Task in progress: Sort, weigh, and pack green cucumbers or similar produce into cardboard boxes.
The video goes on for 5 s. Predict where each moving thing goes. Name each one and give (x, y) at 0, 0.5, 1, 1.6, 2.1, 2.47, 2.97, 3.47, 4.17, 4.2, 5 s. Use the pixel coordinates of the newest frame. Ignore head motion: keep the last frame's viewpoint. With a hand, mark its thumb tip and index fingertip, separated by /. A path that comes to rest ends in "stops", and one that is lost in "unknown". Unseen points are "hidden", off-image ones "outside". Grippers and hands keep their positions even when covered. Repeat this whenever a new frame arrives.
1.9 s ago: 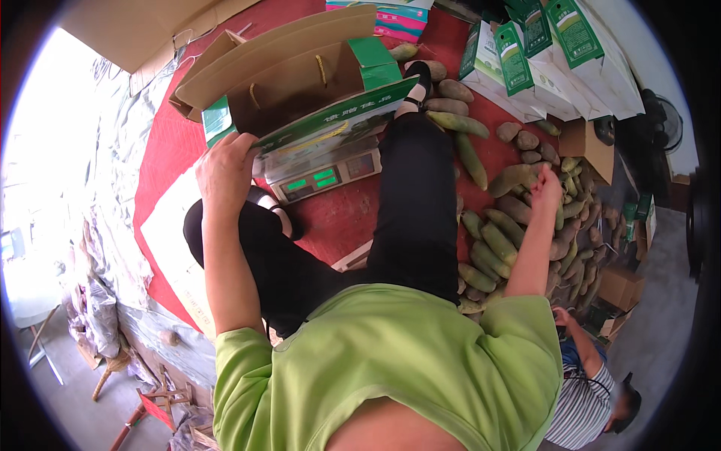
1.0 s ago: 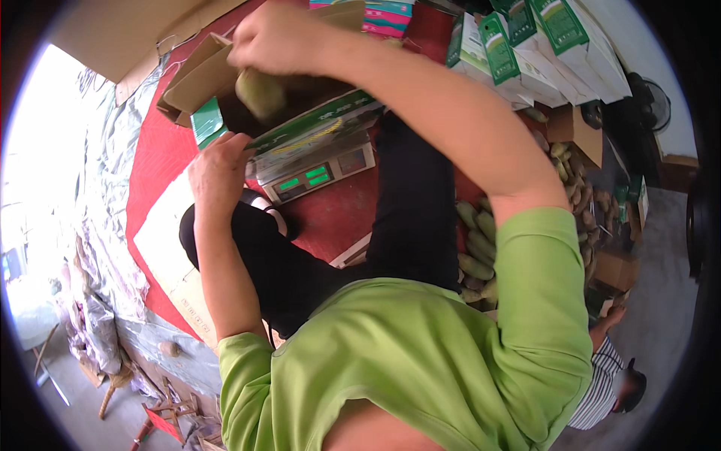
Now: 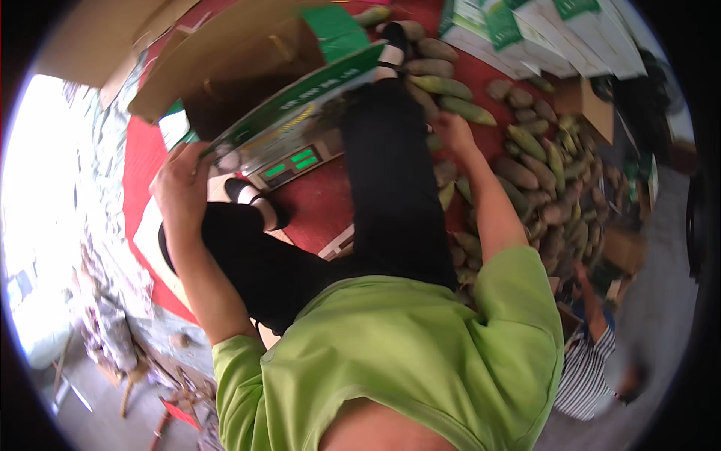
green cardboard gift box: (261, 85) (241, 86) (228, 93) (227, 102) (217, 106) (231, 98) (276, 89) (278, 84) (250, 80) (251, 79) (234, 95)
green radish with long root: hidden hidden hidden outside (281, 74) hidden hidden hidden hidden hidden hidden
brownish green radish: (445, 174) (445, 174) (445, 174) (445, 174) (445, 174) (445, 174) (445, 174) (452, 172) (415, 146) (412, 144) (238, 61)
left hand: (210, 153)/(208, 146) (229, 147)/(223, 145) (229, 142)/(226, 143) (234, 142)/(239, 137) (229, 150)/(232, 143) (225, 146)/(226, 143) (220, 146)/(215, 143) (220, 148)/(212, 145) (232, 159)/(223, 159) (234, 159)/(226, 158) (236, 157)/(232, 153)
right hand: (437, 123)/(436, 121) (391, 86)/(388, 79) (414, 79)/(414, 70) outside (304, 82)/(276, 59) (310, 26)/(294, 9) (455, 124)/(453, 116) (429, 185)/(428, 174) (447, 163)/(449, 149) (449, 159)/(453, 143) (291, 75)/(266, 31)

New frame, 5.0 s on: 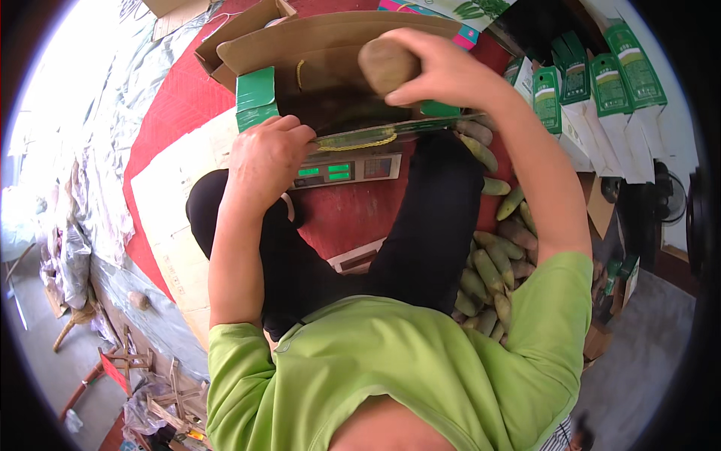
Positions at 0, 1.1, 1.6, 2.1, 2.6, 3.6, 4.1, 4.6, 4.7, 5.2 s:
green cardboard gift box: (344, 88) (346, 102) (357, 95) (360, 88) (353, 85) (364, 98) stops
long green radish: (458, 246) (458, 246) (445, 247) (456, 214) (593, 133) hidden hidden hidden hidden hidden
left hand: (311, 145)/(307, 140) (285, 113)/(284, 107) (283, 111)/(283, 105) (320, 130)/(311, 118) (324, 129)/(313, 122) (403, 217)/(420, 198) (508, 240)/(519, 250) (492, 277)/(481, 240) (506, 232)/(473, 175) (519, 276)/(497, 197)
right hand: (397, 96)/(387, 46) (464, 211)/(468, 206) (432, 247)/(440, 252) (437, 227)/(454, 218) (568, 125)/(597, 109) unknown

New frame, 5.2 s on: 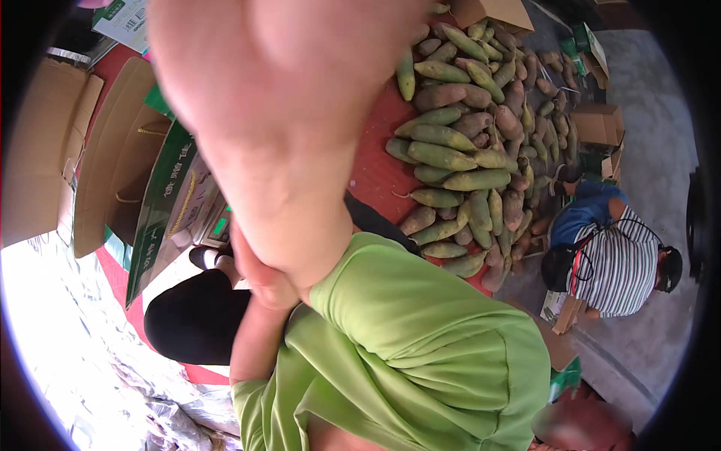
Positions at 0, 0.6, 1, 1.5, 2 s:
left hand: (297, 256)/(268, 150) (327, 264)/(291, 202) (115, 267)/(105, 233) (96, 293)/(91, 266) (126, 260)/(119, 247)
right hand: (487, 191)/(452, 191) (259, 113)/(223, 112) (317, 101)/(315, 96) (466, 154)/(464, 151) (480, 170)/(482, 171)

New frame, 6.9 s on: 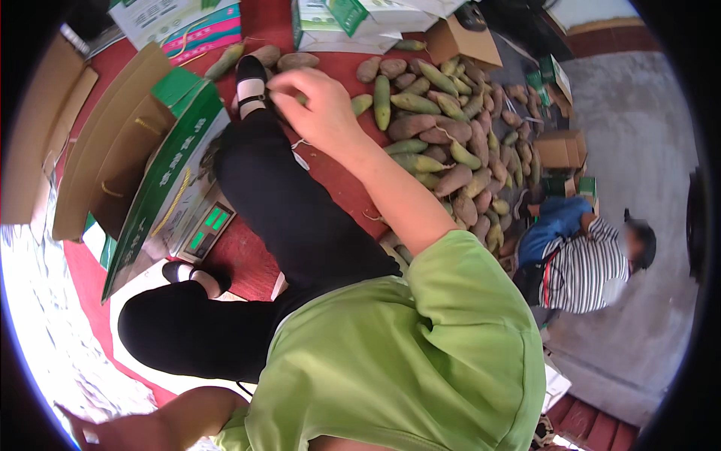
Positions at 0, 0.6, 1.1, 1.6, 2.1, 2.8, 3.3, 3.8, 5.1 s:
green cardboard gift box: (146, 169) (146, 169) (146, 169) (146, 169) (141, 168) (138, 182) (146, 171) stops
green radish with thin tail: (417, 163) (417, 163) (408, 163) (403, 164) (382, 168) (154, 86) (262, 27) (366, 174) (356, 156)
right hand: (278, 96)/(276, 90) (372, 211)/(372, 214) (426, 171)/(427, 154) (422, 172)/(425, 161) (410, 182)/(413, 158) (206, 56)/(182, 19) (268, 47)/(285, 11) (362, 186)/(375, 177) (340, 212)/(341, 207)

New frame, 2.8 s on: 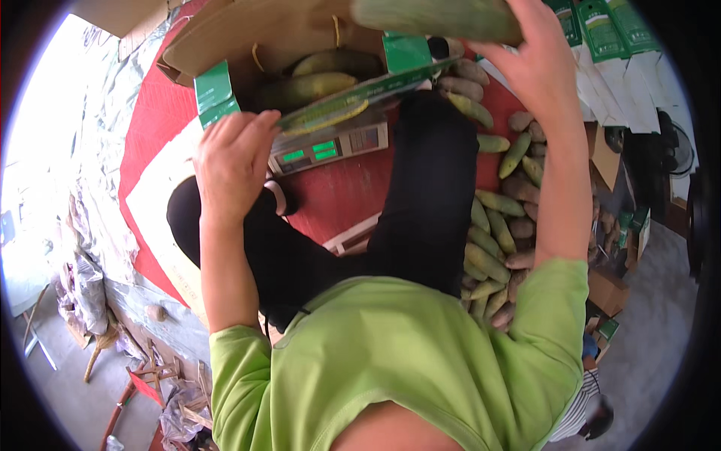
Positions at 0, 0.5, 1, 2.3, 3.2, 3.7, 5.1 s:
green radish with thin tail: (437, 17) (529, 56) (472, 205) (470, 183) stops
left hand: (275, 133)/(274, 119) (252, 121)/(247, 98) (251, 114)/(253, 97) (240, 106)/(247, 91) (229, 106)/(234, 90) (249, 105)/(254, 92) (226, 108)/(230, 94)
right hand: (486, 38)/outside (514, 69)/(538, 51) (458, 210)/(471, 210) (423, 217)/(427, 213) (425, 239)/(426, 239) (434, 238)/(434, 235) (423, 228)/(424, 226)

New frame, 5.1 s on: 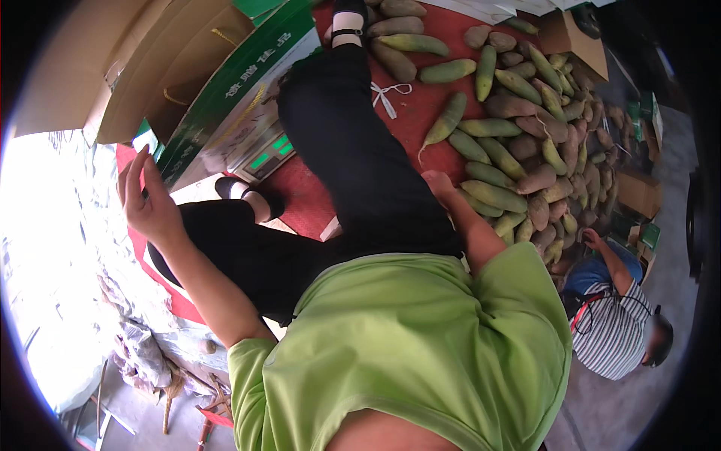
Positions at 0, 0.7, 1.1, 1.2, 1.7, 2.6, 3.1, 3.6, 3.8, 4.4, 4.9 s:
green radish with thin tail: (446, 118) (446, 118) (446, 118) (446, 118) (443, 118) (466, 113) (495, 19) (220, 7) (213, 33) hidden hidden
left hand: (147, 162)/(145, 149) (114, 187)/(117, 174) (116, 184)/(120, 174) (117, 186)/(119, 176) (120, 184)/(122, 173) (129, 176)/(131, 166) (159, 167)/(158, 180) (158, 169)/(161, 182) (157, 170)/(159, 179) (122, 182)/(129, 171) (124, 180)/(131, 169)
right hand: (418, 182)/(420, 178) (410, 164)/(414, 166) (404, 165)/(413, 160) (403, 167)/(413, 159) (409, 165)/(419, 157) (472, 113)/(474, 108) (580, 5)/outside unknown

